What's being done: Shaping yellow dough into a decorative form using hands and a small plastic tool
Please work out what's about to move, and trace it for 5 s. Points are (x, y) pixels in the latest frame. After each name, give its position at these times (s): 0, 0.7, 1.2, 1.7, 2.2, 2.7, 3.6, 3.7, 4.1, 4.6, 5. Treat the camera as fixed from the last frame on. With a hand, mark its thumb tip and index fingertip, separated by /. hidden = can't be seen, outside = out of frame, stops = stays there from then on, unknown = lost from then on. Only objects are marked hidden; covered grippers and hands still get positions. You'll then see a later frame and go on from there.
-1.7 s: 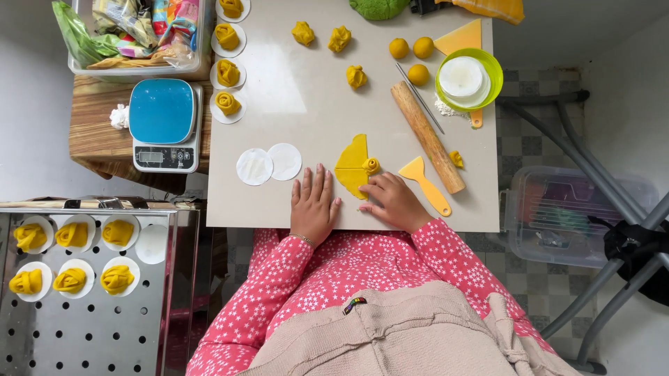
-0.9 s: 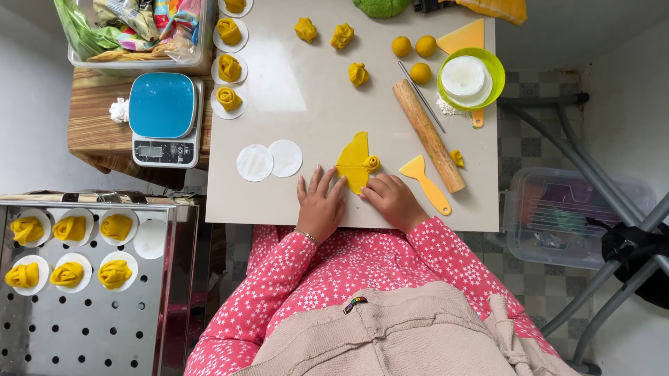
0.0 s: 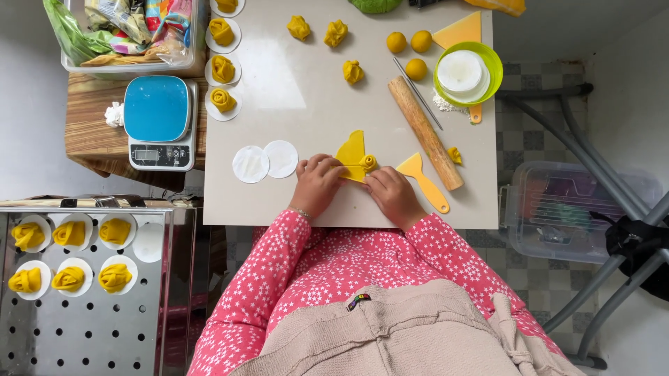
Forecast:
thin metal stick: (417, 93) (417, 93) (417, 93) (417, 93) (417, 93) (416, 92) (382, 162) (369, 173) (369, 181) (371, 170) (371, 169)
left hand: (346, 179)/(344, 174) (348, 181)/(351, 178) (343, 189)/(346, 186) (353, 211)/(360, 188) (360, 211)/(365, 184) (357, 214)/(363, 189) (357, 210)/(362, 187) (356, 209)/(361, 187) (348, 191)/(334, 179) (349, 174)/(350, 170) (349, 173)/(350, 171)
right hand: (364, 186)/(365, 182) (376, 187)/(375, 182) (371, 196)/(372, 193) (369, 205)/(365, 198) (439, 126)/(440, 116) (431, 114)/(436, 115) (413, 168)/(403, 165) (399, 180)/(391, 174) (378, 185)/(386, 169) (388, 169)/(388, 167) (386, 170)/(388, 162)

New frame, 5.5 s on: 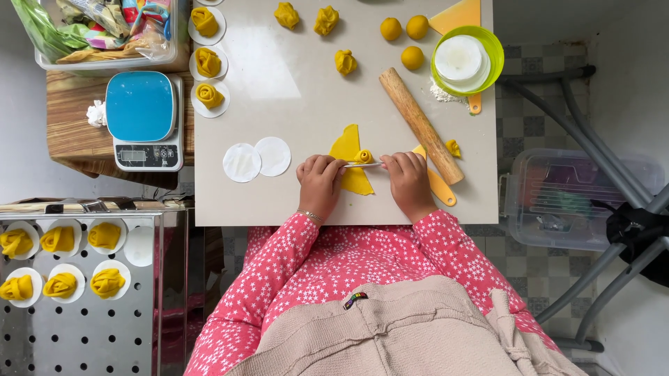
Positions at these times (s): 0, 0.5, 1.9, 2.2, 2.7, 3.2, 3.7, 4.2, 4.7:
yellow plastic spatula with handle: (432, 174) (432, 174) (430, 176) (427, 188) stops
left hand: (341, 169)/(344, 166) (340, 168)/(343, 164) (340, 170)/(341, 165) (332, 165)/(332, 155) (335, 172)/(347, 151) stops
right hand: (383, 166)/(383, 157) (383, 167)/(382, 159) (379, 172)/(381, 171) (370, 186)/(370, 183) (366, 189)/(366, 176) (362, 191)/(360, 177) (367, 188)/(368, 177) (370, 186)/(361, 183) (367, 187)/(356, 187)

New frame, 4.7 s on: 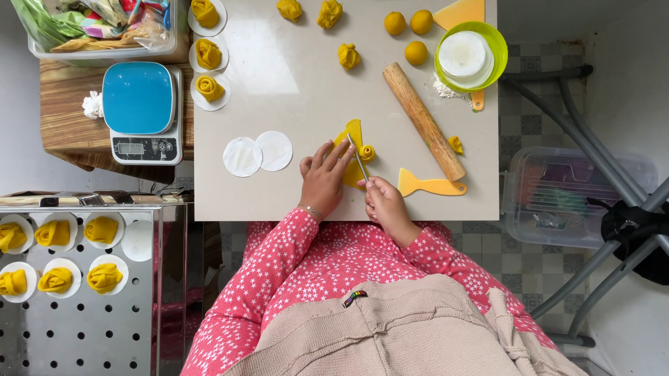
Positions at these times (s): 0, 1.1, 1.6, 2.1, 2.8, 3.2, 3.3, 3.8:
thin metal stick: (364, 171) (398, 153) (388, 157) (411, 176) (402, 191) (400, 186) stops
left hand: (339, 168)/(353, 148) (354, 178)/(359, 158) stops
right hand: (369, 183)/(358, 183) (410, 162)/(404, 153) (401, 164)/(396, 155) (409, 173)/(409, 170) (386, 183)/(382, 180) (385, 180)/(378, 178) stops

